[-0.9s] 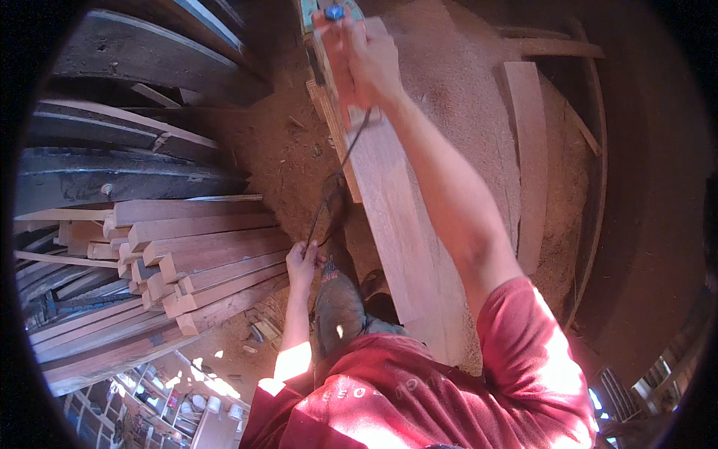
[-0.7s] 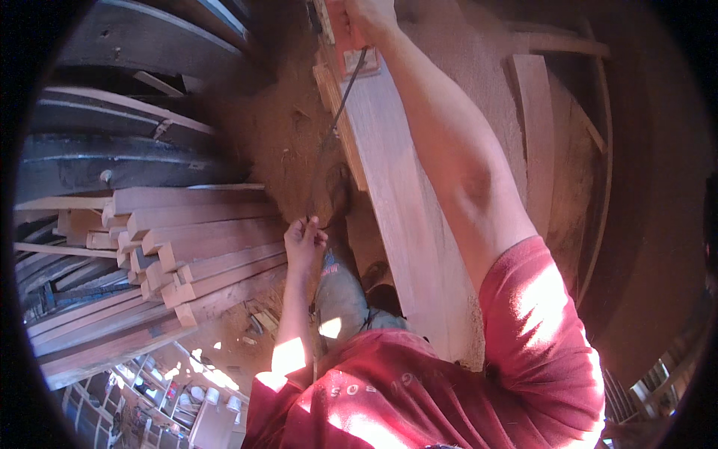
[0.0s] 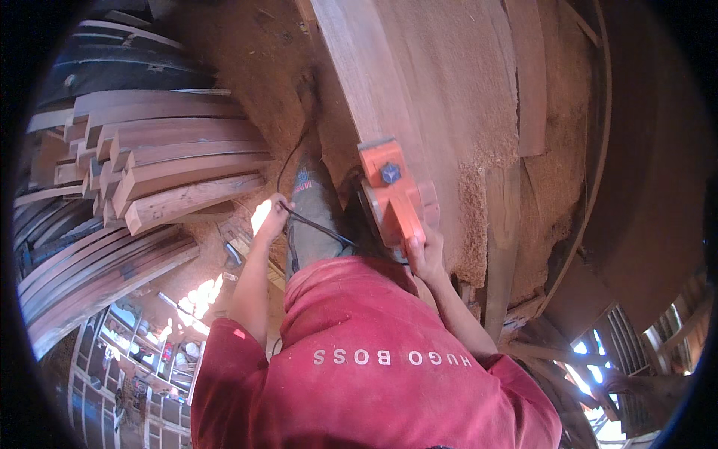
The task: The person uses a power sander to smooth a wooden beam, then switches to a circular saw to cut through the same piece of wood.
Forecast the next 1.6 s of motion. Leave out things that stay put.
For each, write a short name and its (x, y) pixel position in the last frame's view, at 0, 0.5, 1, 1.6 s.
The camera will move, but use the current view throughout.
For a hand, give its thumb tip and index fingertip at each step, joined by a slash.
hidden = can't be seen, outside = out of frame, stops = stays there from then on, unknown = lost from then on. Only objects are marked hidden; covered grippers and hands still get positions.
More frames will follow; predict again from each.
orange power sander: (395, 200) (362, 63) outside outside
black power cord: (301, 218) (279, 183) (275, 96) (284, 57)
left hand: (290, 204)/(283, 207) (261, 177)/(258, 181) (247, 121)/(246, 126) (269, 45)/(261, 49)
right hand: (406, 232)/(402, 228) (373, 76)/(370, 95) outside outside

